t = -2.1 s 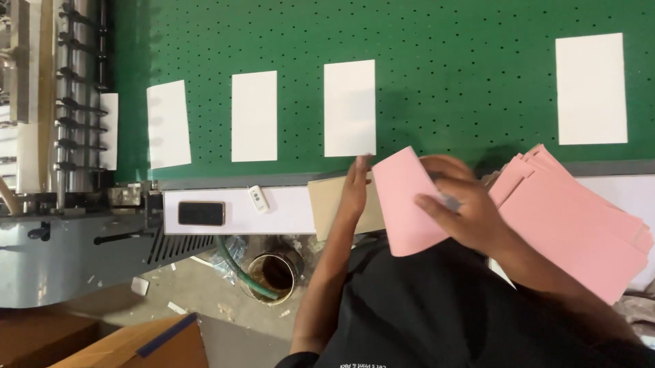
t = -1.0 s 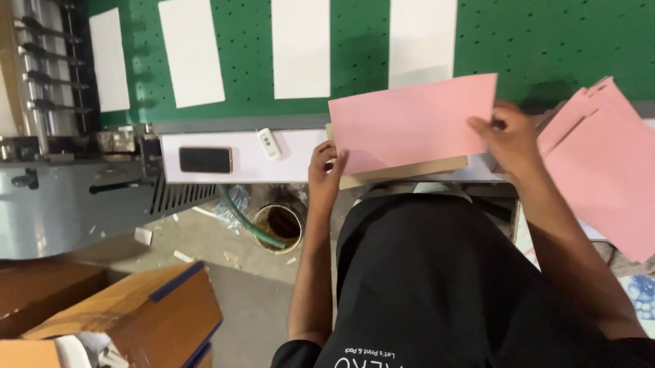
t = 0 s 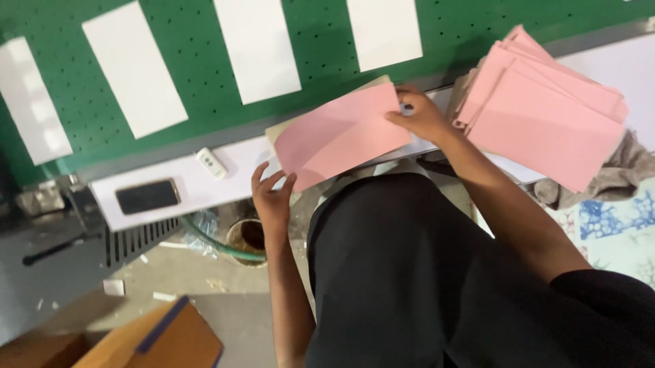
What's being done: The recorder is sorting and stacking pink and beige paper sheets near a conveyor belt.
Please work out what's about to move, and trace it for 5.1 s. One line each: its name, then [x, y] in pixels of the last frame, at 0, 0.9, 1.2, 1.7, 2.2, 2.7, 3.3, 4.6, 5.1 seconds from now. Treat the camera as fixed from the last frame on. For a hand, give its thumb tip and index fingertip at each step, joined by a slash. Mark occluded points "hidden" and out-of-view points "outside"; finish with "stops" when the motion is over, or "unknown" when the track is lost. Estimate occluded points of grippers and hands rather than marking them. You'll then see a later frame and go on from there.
pink sheet with white back: [339, 136] [337, 127] [336, 127] [337, 122] [328, 114] [523, 121] [533, 145] stops
pink sheet with white back: [256, 43] [256, 43] [256, 43] [256, 43] [256, 43] [256, 43] [388, 8] [369, 126] [340, 147]
beige cardboard sheet: [274, 134] [274, 134] [274, 134] [274, 134] [356, 106] [457, 71] hidden hidden hidden
left hand: [295, 177]/[286, 171] [289, 172]/[282, 166] [290, 171]/[283, 164] [295, 164]/[269, 147] [313, 133]/[274, 113] [401, 102]/[377, 64] [405, 117]/[383, 79] [298, 176]/[295, 175] [289, 200]/[278, 199]
right hand: [387, 115]/[390, 106] [380, 120]/[397, 83] [380, 123]/[397, 80] [349, 125]/[362, 90] [358, 108]/[395, 67] [619, 129]/outside [419, 74]/[429, 25] [411, 116]/[412, 108] [374, 131]/[378, 118]

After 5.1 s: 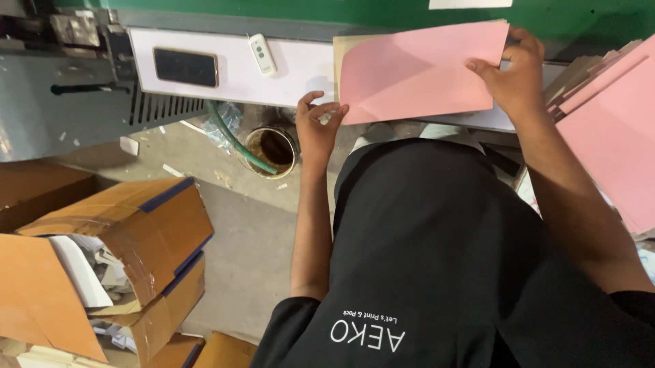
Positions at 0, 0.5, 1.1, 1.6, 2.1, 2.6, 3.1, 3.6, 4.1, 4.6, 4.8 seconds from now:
pink sheet with white back: [422, 74] [423, 68] [410, 66] [409, 70] [389, 83] [473, 73] [646, 129] [626, 176] stops
pink sheet with white back: outside outside outside outside outside outside outside outside [463, 52] [460, 93] [417, 96]
left hand: [347, 107]/[334, 103] [350, 100]/[344, 97] [348, 100]/[338, 92] [371, 93]/[394, 53] [358, 91]/[335, 54] [411, 33]/outside outside [451, 75]/[449, 40] [415, 97]/[410, 78] [381, 105]/[380, 108] [353, 110]/[343, 111]
right hand: [469, 68]/[480, 55] [472, 64]/[485, 49] [462, 65]/[493, 41] [466, 62]/[516, 24] [420, 73]/[472, 34] [586, 78]/outside outside [562, 60]/[587, 13] [533, 75]/[531, 67] [542, 113]/[539, 101] [477, 112]/[485, 109]

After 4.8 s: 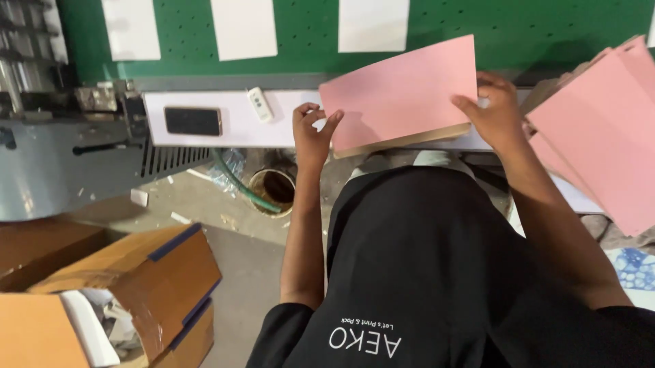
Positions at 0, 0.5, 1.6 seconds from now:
left hand: [341, 113]/[333, 115] [344, 127]/[335, 116] [348, 131]/[323, 96]

